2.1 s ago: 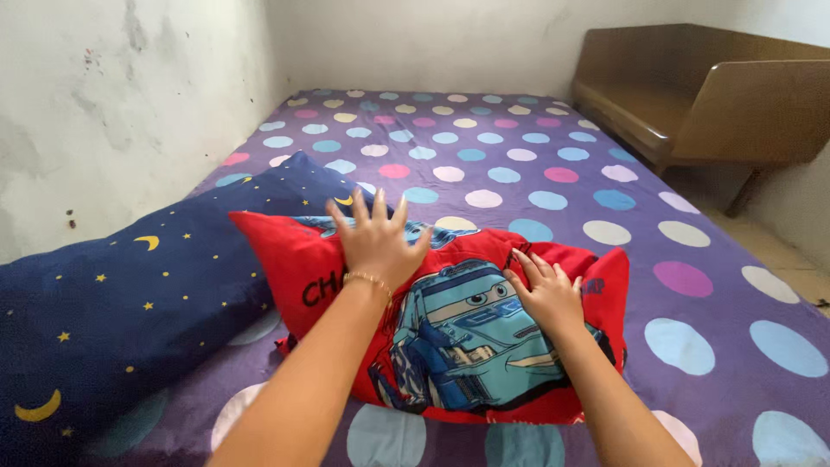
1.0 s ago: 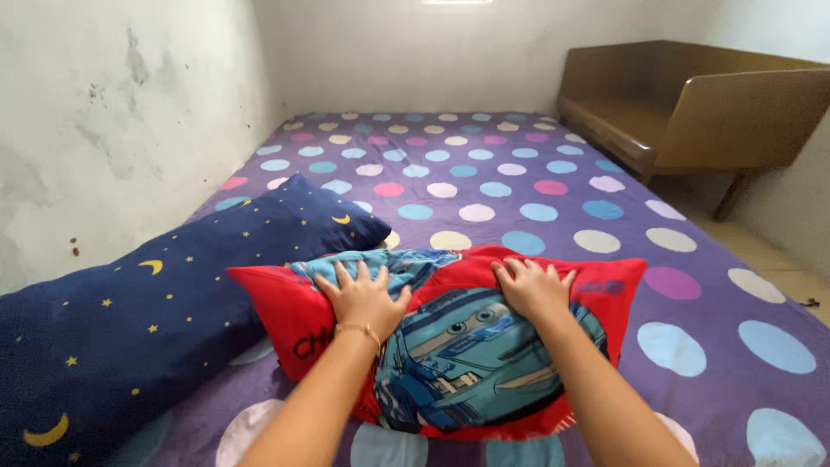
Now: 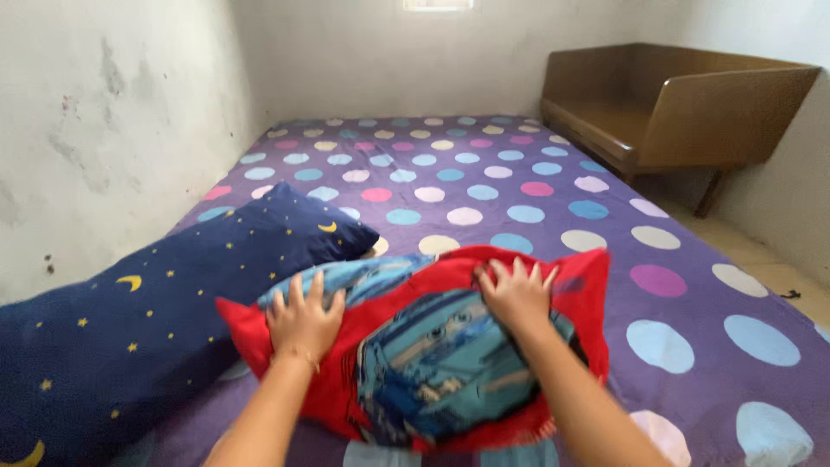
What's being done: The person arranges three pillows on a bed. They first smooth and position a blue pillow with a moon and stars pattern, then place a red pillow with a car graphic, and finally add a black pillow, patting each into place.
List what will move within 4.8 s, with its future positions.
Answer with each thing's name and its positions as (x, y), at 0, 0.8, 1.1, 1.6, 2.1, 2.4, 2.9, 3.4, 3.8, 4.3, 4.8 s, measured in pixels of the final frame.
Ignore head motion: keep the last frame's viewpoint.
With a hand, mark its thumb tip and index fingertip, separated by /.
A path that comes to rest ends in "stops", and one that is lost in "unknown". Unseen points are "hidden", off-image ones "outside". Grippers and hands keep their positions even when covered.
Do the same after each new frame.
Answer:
red pillow with car graphic: (425, 344) (440, 332) (450, 337) (448, 303) (445, 333) (441, 347) (436, 352) (435, 347) (441, 348) (449, 345) (460, 343)
left hand: (345, 295)/(321, 270) (339, 283)/(293, 275) (331, 277)/(312, 282) (310, 325)/(297, 305) (384, 283)/(362, 255) (398, 337)/(377, 299) (361, 320)/(322, 284) (362, 320)/(334, 281) (379, 331)/(356, 290) (366, 349)/(364, 341) (302, 411)/(273, 406)
right hand: (477, 272)/(492, 257) (497, 260)/(520, 243) (524, 255)/(551, 257) (573, 306)/(585, 320) (473, 260)/(488, 234) (451, 300)/(470, 268) (443, 309)/(453, 286) (594, 292)/(609, 300) (594, 286)/(604, 266) (440, 307)/(441, 276) (400, 310)/(414, 273)

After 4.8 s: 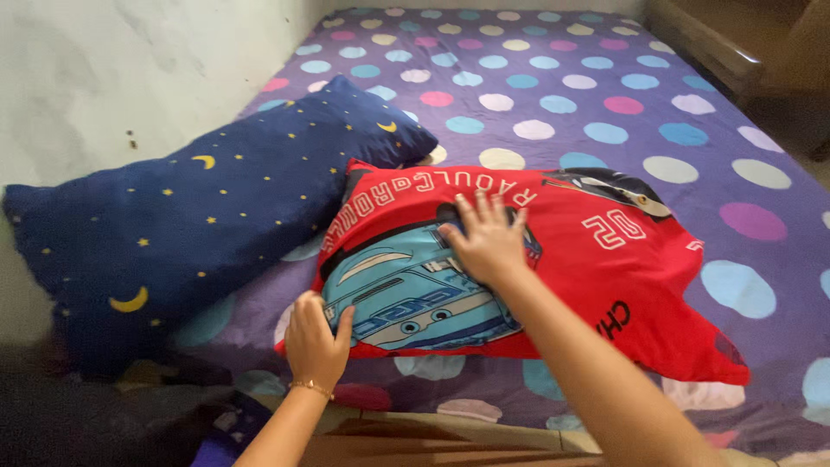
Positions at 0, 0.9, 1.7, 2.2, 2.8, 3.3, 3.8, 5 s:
red pillow with car graphic: (506, 266) (506, 273) (474, 281) (492, 128) (469, 290) (470, 295) (473, 299) (477, 291)
left hand: (352, 307)/(327, 300) (400, 210)/(391, 181) (367, 211)/(333, 238) (314, 136)/(307, 105) (319, 236)/(306, 246) (308, 237)/(295, 234) (434, 279)/(419, 237) (413, 221)/(394, 194)
right hand: (449, 228)/(466, 194) (393, 358)/(372, 316) (594, 213)/(619, 220) (716, 143)/(723, 118) (653, 257)/(637, 280) (671, 277)/(685, 268) (488, 236)/(502, 201) (542, 224)/(568, 202)

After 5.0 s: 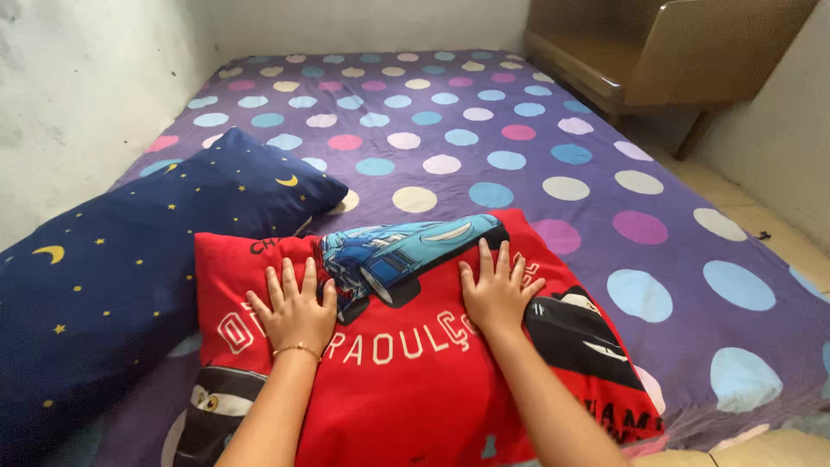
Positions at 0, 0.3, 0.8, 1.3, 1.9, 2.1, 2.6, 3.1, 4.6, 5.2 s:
red pillow with car graphic: (409, 344) (405, 345) (408, 340) (405, 336) (407, 335) (403, 335) (404, 337) (404, 345) (393, 292) (417, 293)
left hand: (331, 279)/(307, 252) (329, 284)/(306, 259) (304, 244)/(271, 222) (301, 273)/(273, 255) (299, 276)/(270, 258) (299, 277)/(270, 258) (300, 276)/(270, 258) (265, 266)/(230, 283) (129, 231)/(104, 208) (325, 258)/(310, 233)
right hand: (463, 263)/(485, 236) (458, 235)/(474, 212) (460, 259)/(474, 235) (393, 248)/(406, 220) (322, 288)/(331, 254) (350, 256)/(362, 229) (430, 223)/(444, 204) (489, 247)/(515, 238) (458, 238)/(472, 201) (406, 204)/(423, 159)

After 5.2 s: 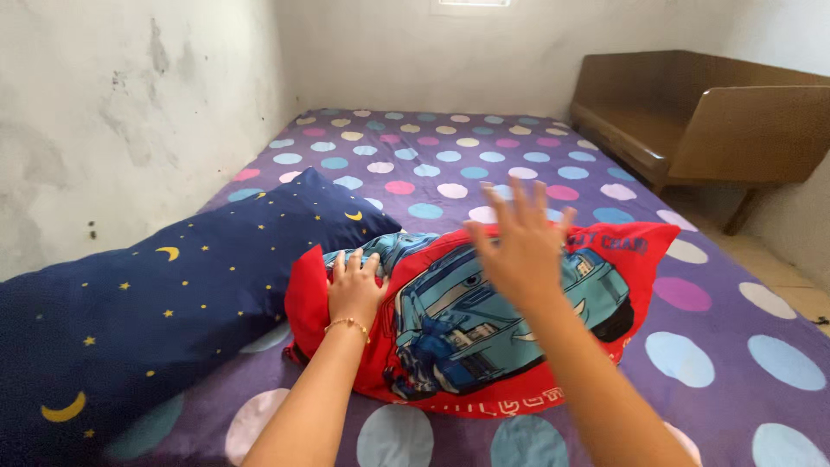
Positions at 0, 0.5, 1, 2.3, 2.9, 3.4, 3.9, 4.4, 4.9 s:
red pillow with car graphic: (469, 322) (436, 323) (439, 340) (456, 340) (462, 329) (459, 332) (453, 331) (447, 317) (447, 339)
left hand: (386, 282)/(375, 259) (428, 266)/(408, 247) (418, 289)/(402, 269) (386, 253)/(374, 231) (372, 282)/(353, 255) (408, 297)/(396, 276) (389, 274)/(381, 250) (282, 251)/(296, 238) (396, 270)/(377, 248)
right hand: (472, 239)/(488, 203) (431, 301)/(437, 272) (528, 280)/(538, 259) (478, 297)/(490, 270) (404, 289)/(410, 263) (447, 263)/(456, 248) (547, 269)/(555, 245) (627, 291)/(602, 287) (544, 264)/(531, 264)

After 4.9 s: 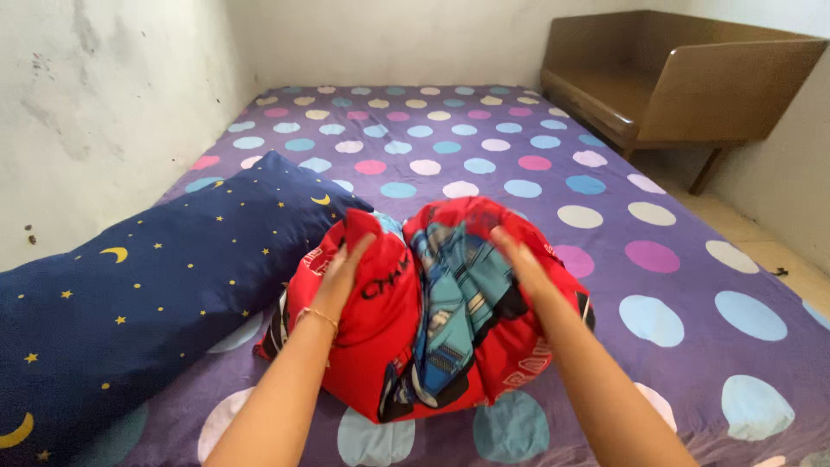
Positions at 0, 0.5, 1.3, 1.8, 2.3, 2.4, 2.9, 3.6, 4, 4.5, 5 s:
red pillow with car graphic: (425, 309) (425, 309) (431, 310) (437, 300) (433, 304) (429, 310) (437, 303) (439, 260) (433, 346) (429, 311) (438, 325)
left hand: (369, 243)/(348, 222) (396, 260)/(369, 231) (262, 254)/(276, 231) (322, 236)/(311, 211) (359, 237)/(336, 220) (383, 261)/(357, 233) (297, 258)/(294, 243) (262, 200)/(257, 202) (307, 224)/(269, 225) (396, 303)/(374, 266) (383, 268)/(359, 234)
right hand: (517, 227)/(504, 228) (488, 236)/(491, 218) (587, 250)/(563, 242) (567, 204)/(521, 201) (528, 208)/(527, 200) (493, 231)/(505, 211) (477, 249)/(492, 216) (611, 180)/(626, 175) (523, 218)/(560, 197) (430, 267)/(447, 234) (401, 282)/(410, 249)

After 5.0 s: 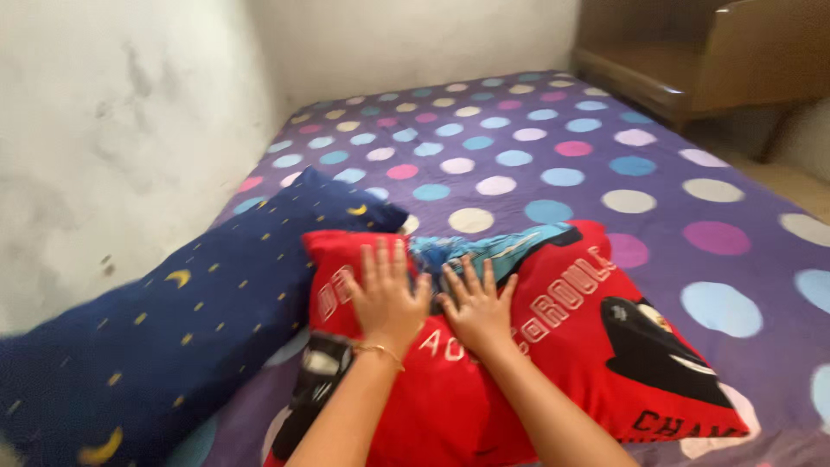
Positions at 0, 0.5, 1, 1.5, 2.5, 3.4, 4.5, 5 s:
red pillow with car graphic: (480, 344) (459, 335) (466, 329) (467, 337) (470, 348) (459, 339) (466, 235) (481, 303)
left hand: (419, 288)/(392, 255) (400, 285)/(379, 259) (407, 280)/(385, 254) (406, 325)/(376, 296) (399, 343)/(372, 308) (440, 260)/(415, 234) (297, 246)/(298, 224) (318, 230)/(265, 223)
right hand: (438, 301)/(444, 266) (504, 256)/(518, 226) (466, 297)/(471, 263) (500, 300)/(508, 259) (493, 266)/(502, 236) (524, 268)/(537, 241) (665, 207)/(652, 200) (657, 183)/(737, 145)

